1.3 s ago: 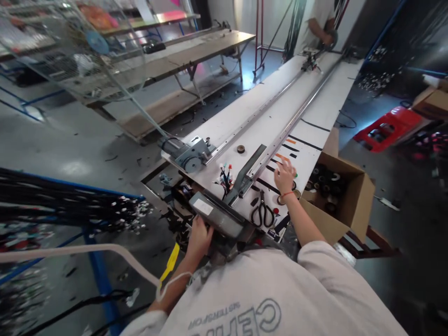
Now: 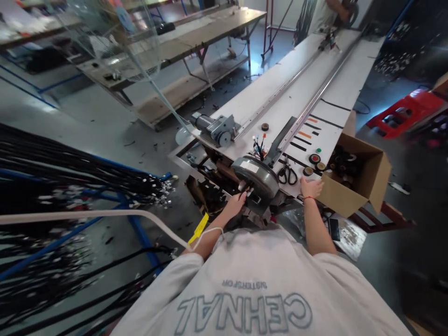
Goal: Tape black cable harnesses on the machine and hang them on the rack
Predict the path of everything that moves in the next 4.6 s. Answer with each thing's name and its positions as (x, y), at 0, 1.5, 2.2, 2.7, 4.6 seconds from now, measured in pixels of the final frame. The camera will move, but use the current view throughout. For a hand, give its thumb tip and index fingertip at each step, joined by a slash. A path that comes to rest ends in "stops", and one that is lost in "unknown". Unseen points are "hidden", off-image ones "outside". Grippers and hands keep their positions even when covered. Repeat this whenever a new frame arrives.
black cable harness: (246, 191) (244, 195) (239, 199) (234, 205) (236, 203)
left hand: (248, 189)/(245, 200) (241, 200)/(240, 209) (239, 199)/(238, 211) (238, 216)/(233, 221) (238, 206)/(237, 208)

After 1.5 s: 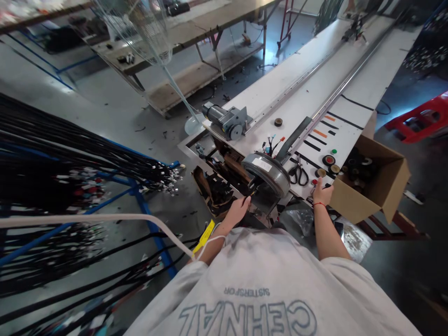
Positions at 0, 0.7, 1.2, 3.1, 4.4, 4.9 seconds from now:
black cable harness: (252, 193) (246, 197) (240, 202) (243, 200) (237, 211) (235, 208)
left hand: (249, 198)/(247, 207) (247, 196)/(244, 208) (244, 213)/(238, 218) (245, 204)/(243, 205) (229, 236)/(226, 238) (223, 235)/(220, 235)

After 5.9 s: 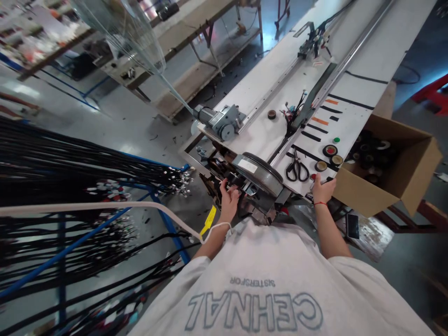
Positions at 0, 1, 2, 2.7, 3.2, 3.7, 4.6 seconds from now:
black cable harness: (237, 188) hidden (240, 196) (241, 201) (243, 194) (252, 188) (237, 177)
black scissors: (296, 167) (296, 167) (296, 167) (296, 167) (296, 167) (296, 167) (258, 213)
right hand: (318, 174)/(333, 177) (316, 174)/(332, 178) (316, 174)/(330, 178) (316, 172)/(332, 174) (303, 162)/(316, 158) unknown

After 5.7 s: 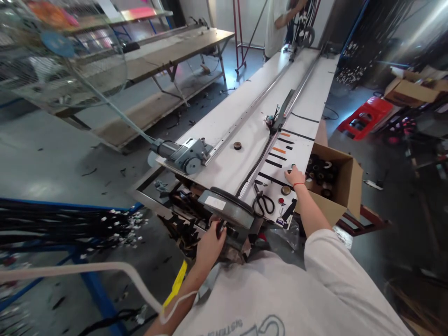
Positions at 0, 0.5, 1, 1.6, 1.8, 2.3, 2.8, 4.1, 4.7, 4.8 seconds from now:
black cable harness: (221, 227) (218, 229) (215, 232) (212, 224) (214, 226) (211, 239) (209, 242) (213, 238) (209, 243) (211, 242)
right hand: (285, 172)/(292, 168) (286, 173)/(292, 168) (285, 170)/(288, 165) (222, 223)/(218, 223) (219, 224)/(213, 221) (220, 226)/(215, 216) (283, 194)/(300, 193) stops

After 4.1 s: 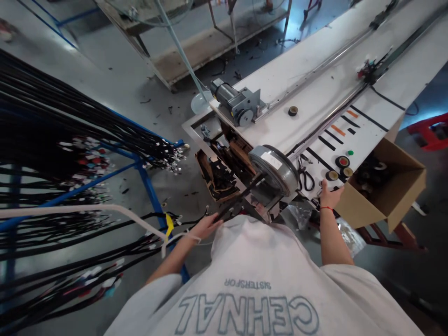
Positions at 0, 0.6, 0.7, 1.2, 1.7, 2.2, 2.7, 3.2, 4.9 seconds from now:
black cable harness: (245, 192) (244, 195) (246, 194) (252, 187) (247, 188) (244, 198) (250, 190) (250, 185) (249, 197)
left hand: (223, 220)/(221, 222) (234, 207)/(233, 212) (235, 206)/(234, 211) (250, 192)/(249, 198) (239, 212)/(234, 212) (232, 210)/(232, 216) (245, 195)/(245, 195) (244, 188)/(247, 198) (246, 200)/(251, 203)

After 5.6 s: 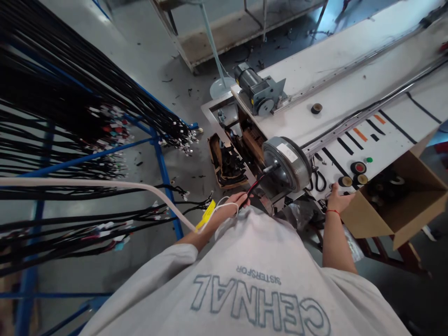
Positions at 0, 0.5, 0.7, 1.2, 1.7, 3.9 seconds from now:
black cable harness: (257, 183) (264, 181) (263, 180) (261, 181) (265, 179) (267, 176)
left hand: (249, 194)/(252, 199) (262, 180)/(263, 186) (262, 177)/(263, 187) (255, 185)/(253, 197) (262, 179)/(261, 189) (269, 179)/(265, 175)
right hand: (334, 183)/(354, 192) (334, 184)/(352, 191) (334, 184)/(352, 192) (334, 184)/(352, 192) (335, 184)/(353, 192) (301, 178)/(301, 176)

